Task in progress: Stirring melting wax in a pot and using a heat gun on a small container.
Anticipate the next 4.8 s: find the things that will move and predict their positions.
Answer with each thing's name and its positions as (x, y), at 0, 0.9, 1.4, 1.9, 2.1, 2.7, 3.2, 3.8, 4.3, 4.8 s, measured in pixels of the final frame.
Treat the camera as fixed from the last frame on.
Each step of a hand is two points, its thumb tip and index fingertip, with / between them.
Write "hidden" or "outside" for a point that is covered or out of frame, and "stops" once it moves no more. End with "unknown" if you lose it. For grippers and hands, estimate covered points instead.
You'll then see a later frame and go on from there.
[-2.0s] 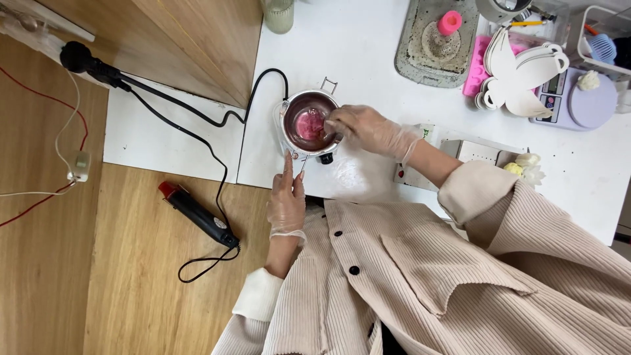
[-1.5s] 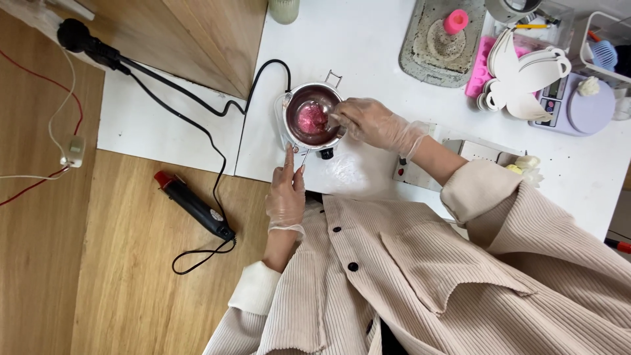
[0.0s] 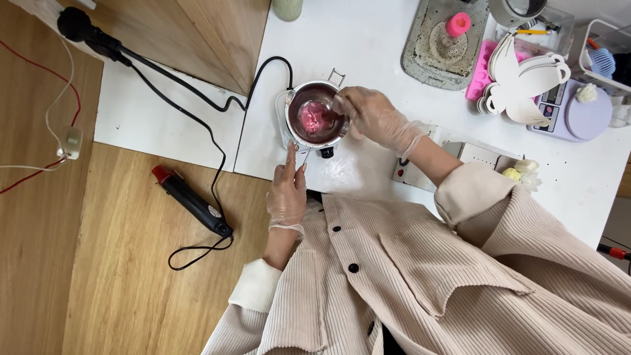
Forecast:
small stirring spoon: (331, 106) (330, 115) (327, 107) (326, 104) (329, 111) (325, 124) (330, 122) (330, 106) (331, 106) (332, 116)
right hand: (339, 103)/(341, 98) (336, 106)/(335, 107) (333, 105)/(335, 108) (338, 98)/(337, 98) (335, 102)/(334, 105) (333, 120)/(333, 121) (333, 121)/(334, 114) (340, 98)/(339, 100) (342, 104)/(341, 104) (337, 115)/(336, 115)

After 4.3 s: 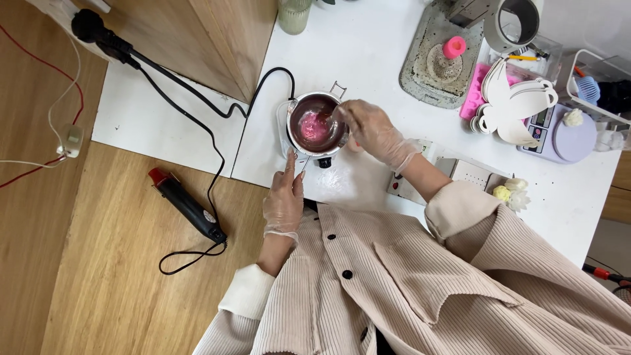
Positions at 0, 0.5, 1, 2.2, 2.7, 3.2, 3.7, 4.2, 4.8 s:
small stirring spoon: (330, 114) (331, 124) (328, 128) (332, 120) (334, 116) (331, 115) (331, 114) (329, 123) (335, 118)
right hand: (341, 112)/(340, 113) (336, 123)/(334, 123) (334, 126)/(332, 118) (341, 118)/(340, 119) (346, 105)/(342, 110) (342, 103)/(337, 108) (345, 102)/(345, 106) (337, 110)/(333, 116) (346, 108)/(342, 109)

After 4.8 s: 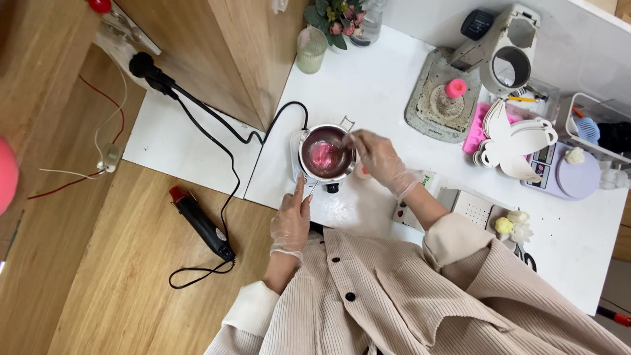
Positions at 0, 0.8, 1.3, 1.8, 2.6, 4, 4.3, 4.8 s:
left hand: (310, 200)/(301, 174) (311, 201)/(301, 176) (310, 201)/(300, 176) (310, 201)/(300, 176) (310, 200)/(301, 173) (287, 166)/(302, 146) (278, 161)/(300, 146) (273, 156)/(298, 145)
right hand: (351, 139)/(347, 140) (347, 140)/(343, 141) (344, 142)/(338, 142) (342, 138)/(336, 138) (345, 140)/(340, 143) (343, 141)/(337, 140) (344, 152)/(340, 147) (345, 157)/(339, 151)

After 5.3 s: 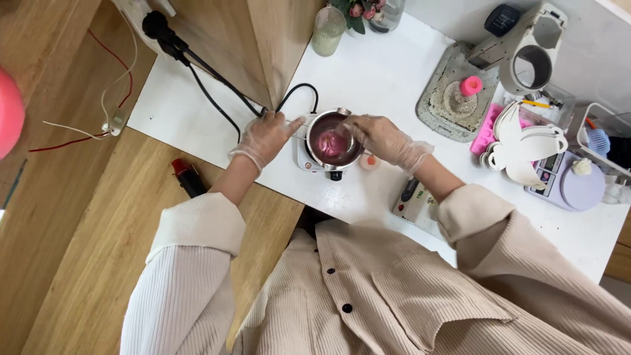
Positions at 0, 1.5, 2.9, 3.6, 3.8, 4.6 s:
left hand: (276, 131)/(303, 120) (266, 126)/(294, 117) (273, 122)/(296, 111) stops
right hand: (348, 129)/(345, 125) (349, 138)/(344, 129) (354, 120)/(350, 119) (356, 118)/(350, 119) (354, 123)/(352, 122) (362, 121)/(356, 117)

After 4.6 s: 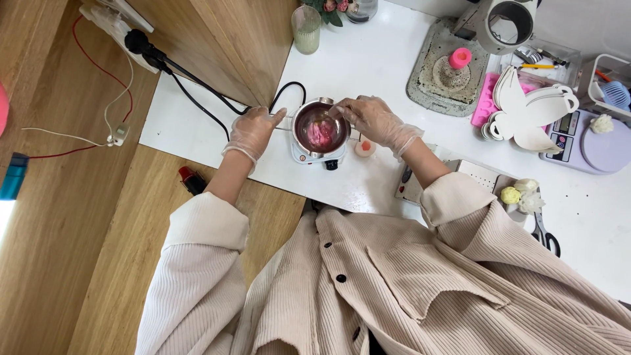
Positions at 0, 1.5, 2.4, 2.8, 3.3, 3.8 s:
right hand: (341, 110)/(337, 108) (343, 112)/(337, 116) (346, 114)/(342, 115) (345, 115)/(342, 120) (345, 115)/(344, 120) (343, 113)/(341, 116)

